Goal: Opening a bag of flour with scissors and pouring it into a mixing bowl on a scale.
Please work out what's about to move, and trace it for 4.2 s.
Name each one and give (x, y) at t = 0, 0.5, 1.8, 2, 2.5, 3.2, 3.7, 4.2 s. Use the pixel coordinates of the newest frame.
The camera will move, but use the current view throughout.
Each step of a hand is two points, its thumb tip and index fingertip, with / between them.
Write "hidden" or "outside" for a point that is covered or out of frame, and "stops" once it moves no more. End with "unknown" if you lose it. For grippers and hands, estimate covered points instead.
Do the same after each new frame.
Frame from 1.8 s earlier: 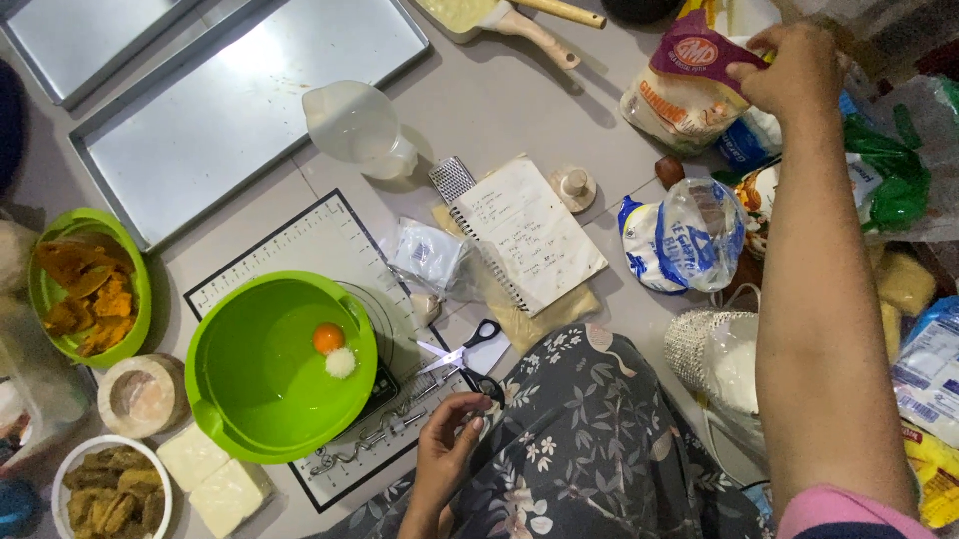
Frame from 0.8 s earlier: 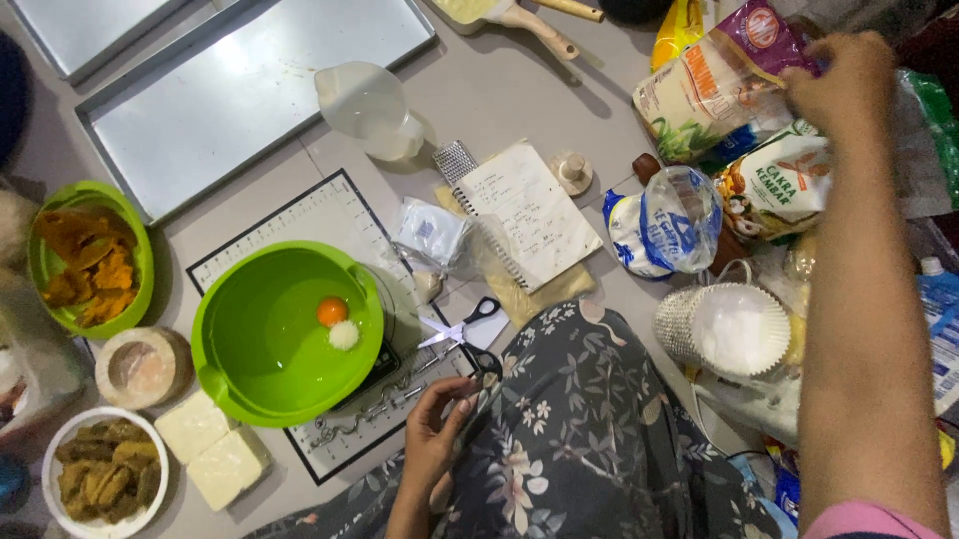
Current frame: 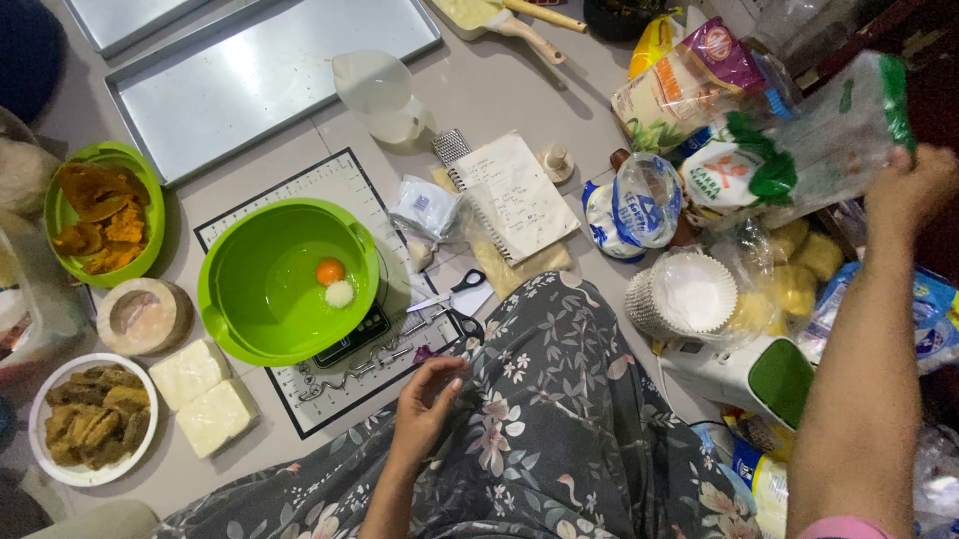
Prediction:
green and white flour bag: (794, 153) hidden (275, 436) (273, 435) (272, 439) (270, 435) (287, 426) (292, 427)
left hand: (461, 385)/(461, 363) (474, 414)/(474, 386) (274, 468)/(256, 486) (268, 468)/(254, 479) (263, 473)/(261, 480) (261, 484)/(261, 491) (278, 470)/(269, 472) (270, 482)/(284, 470)

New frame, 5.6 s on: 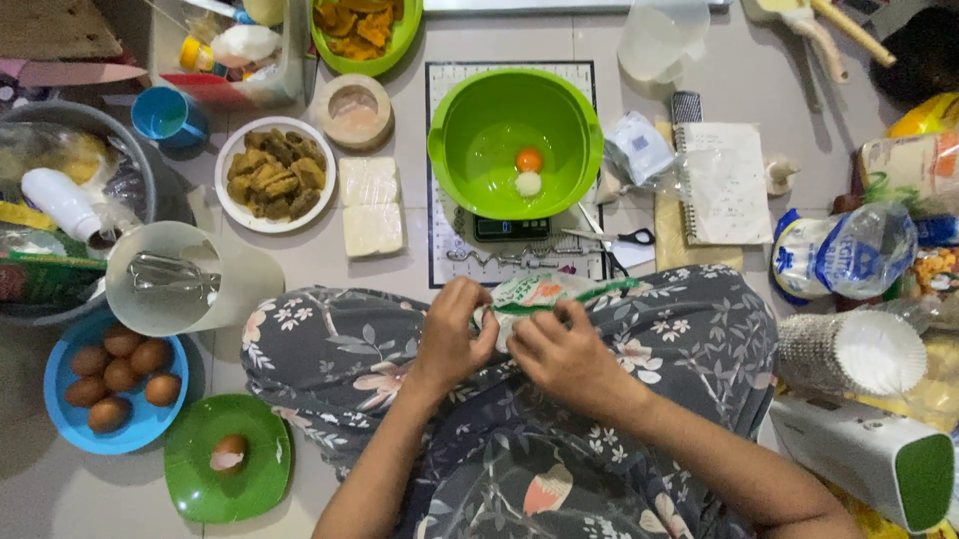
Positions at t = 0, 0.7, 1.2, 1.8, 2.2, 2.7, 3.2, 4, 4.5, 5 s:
green and white flour bag: (542, 295) (669, 294) (727, 149) (668, 121) (654, 120) (618, 109) (600, 112) (588, 110) (609, 110) (614, 103)
metal spiral dough hook: (499, 259) (499, 259) (499, 259) (499, 259) (499, 259) (500, 260) (498, 279) stops
left hand: (490, 315)/(492, 306) (655, 263)/(678, 249) (672, 133)/(690, 97) (417, 239)/(402, 206) (428, 241)/(417, 210) (465, 268)/(472, 252) (467, 280)/(472, 259) (460, 276)/(459, 275) (457, 274)/(457, 276) (447, 272)/(447, 272)
right hand: (526, 345)/(517, 342) (639, 290)/(656, 261) (670, 234)/(643, 188) (723, 173)/(755, 149) (701, 143)/(742, 112) (667, 119)/(711, 78) (649, 120)/(686, 77) (634, 120)/(671, 68) (660, 117)/(701, 70) (656, 119)/(694, 72)

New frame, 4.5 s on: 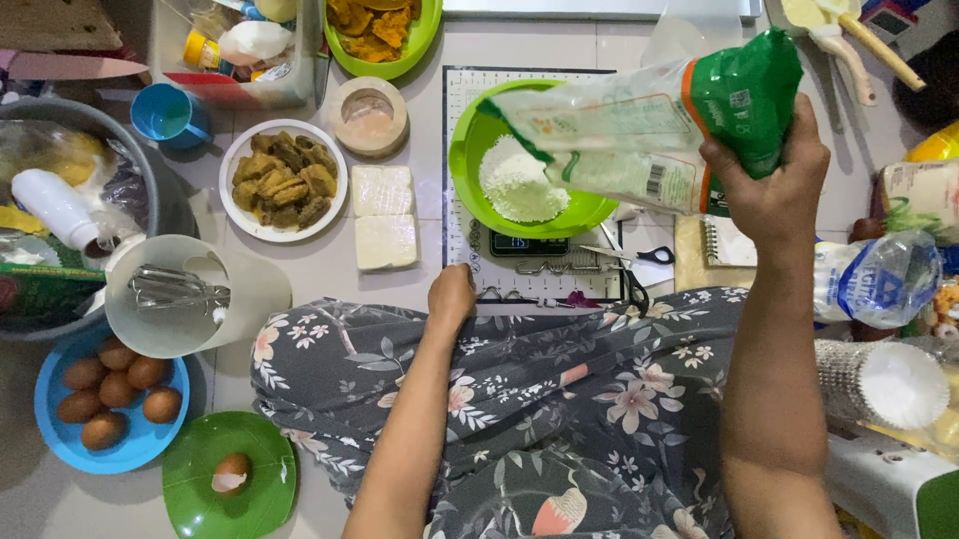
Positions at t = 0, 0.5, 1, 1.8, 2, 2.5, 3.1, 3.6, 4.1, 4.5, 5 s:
green and white flour bag: (644, 132) (651, 125) (631, 141) (639, 136) (630, 127) (628, 110) (615, 115) (611, 108) (621, 117) (629, 110) (630, 111)
right hand: (700, 143)/(751, 95) (697, 144)/(744, 98) (682, 151)/(720, 109) (691, 150)/(730, 109) (675, 143)/(720, 97) (666, 127)/(712, 77) (657, 126)/(700, 73) (655, 127)/(702, 76) (669, 127)/(710, 98) (678, 125)/(720, 97) (676, 124)/(719, 101)

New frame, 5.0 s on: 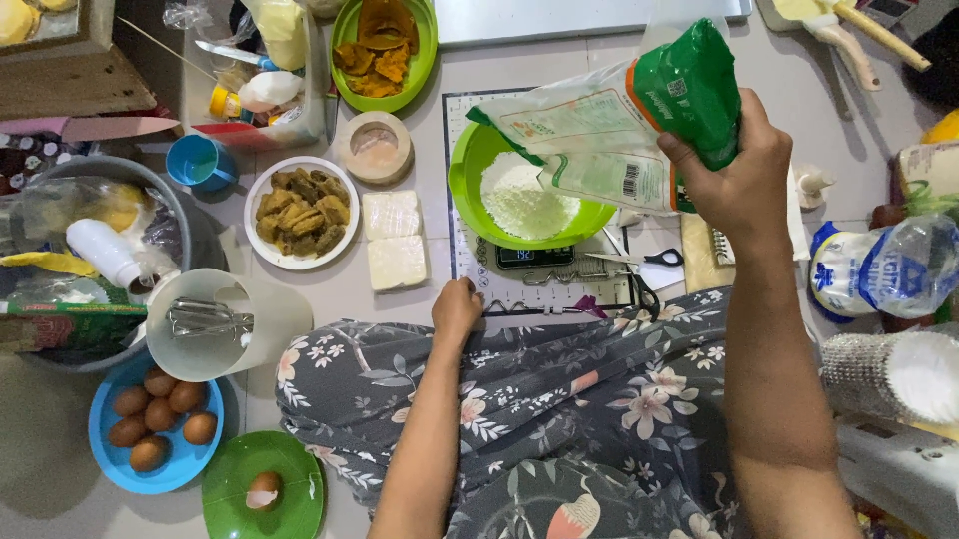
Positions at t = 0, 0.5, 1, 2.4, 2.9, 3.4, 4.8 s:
green and white flour bag: (614, 127) (612, 126) (604, 132) (589, 132) (594, 131) (591, 135) (586, 133)
right hand: (660, 135)/(700, 110) (654, 139)/(695, 105) (641, 142)/(678, 101) (630, 141)/(660, 100) (642, 137)/(671, 109) (631, 142)/(662, 102) (627, 141)/(657, 122)

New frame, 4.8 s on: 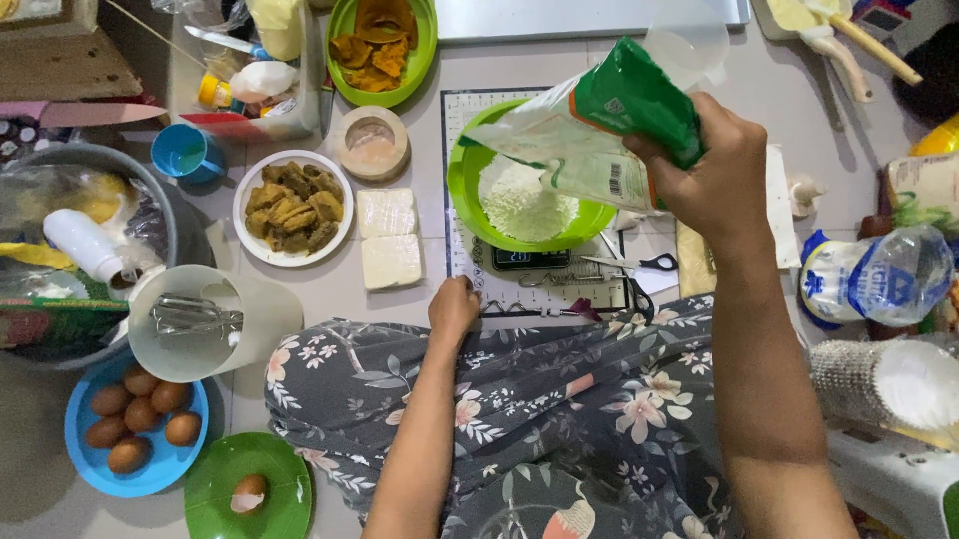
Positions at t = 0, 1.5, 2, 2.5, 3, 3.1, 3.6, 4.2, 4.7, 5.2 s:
green and white flour bag: (587, 135) (708, 155) (608, 151) (590, 134) (608, 135) (605, 137) (613, 133) (613, 127) (597, 139) (584, 135)
right hand: (628, 144)/(659, 125) (801, 180)/(811, 167) (673, 159)/(696, 141) (636, 146)/(667, 130) (665, 135)/(691, 128) (668, 134)/(695, 126) (673, 133)/(707, 124) (675, 130)/(706, 129) (637, 141)/(678, 124) (621, 132)/(667, 109)

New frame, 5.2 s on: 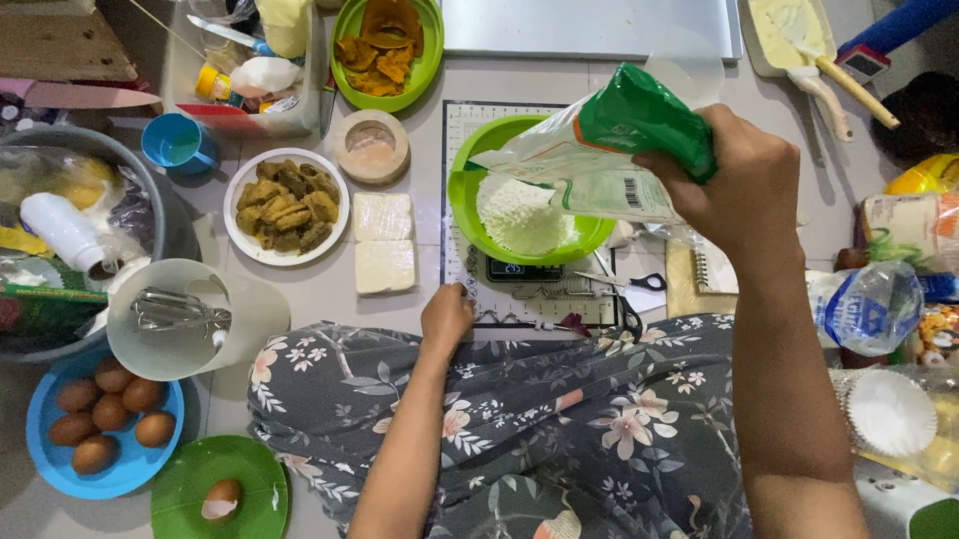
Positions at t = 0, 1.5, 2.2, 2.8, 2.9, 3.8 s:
green and white flour bag: (602, 153) (581, 155) (694, 158) (709, 181) (726, 186) outside
left hand: (465, 307)/(462, 303) (503, 217)/(460, 155) (632, 245)/(590, 187) (646, 197)/(653, 193) (653, 199)/(657, 197) (686, 272)/(680, 242)
right hand: (639, 152)/(686, 133) (625, 166)/(652, 111) (760, 239)/(721, 219) (616, 278)/(629, 276) (630, 279)/(653, 289) outside

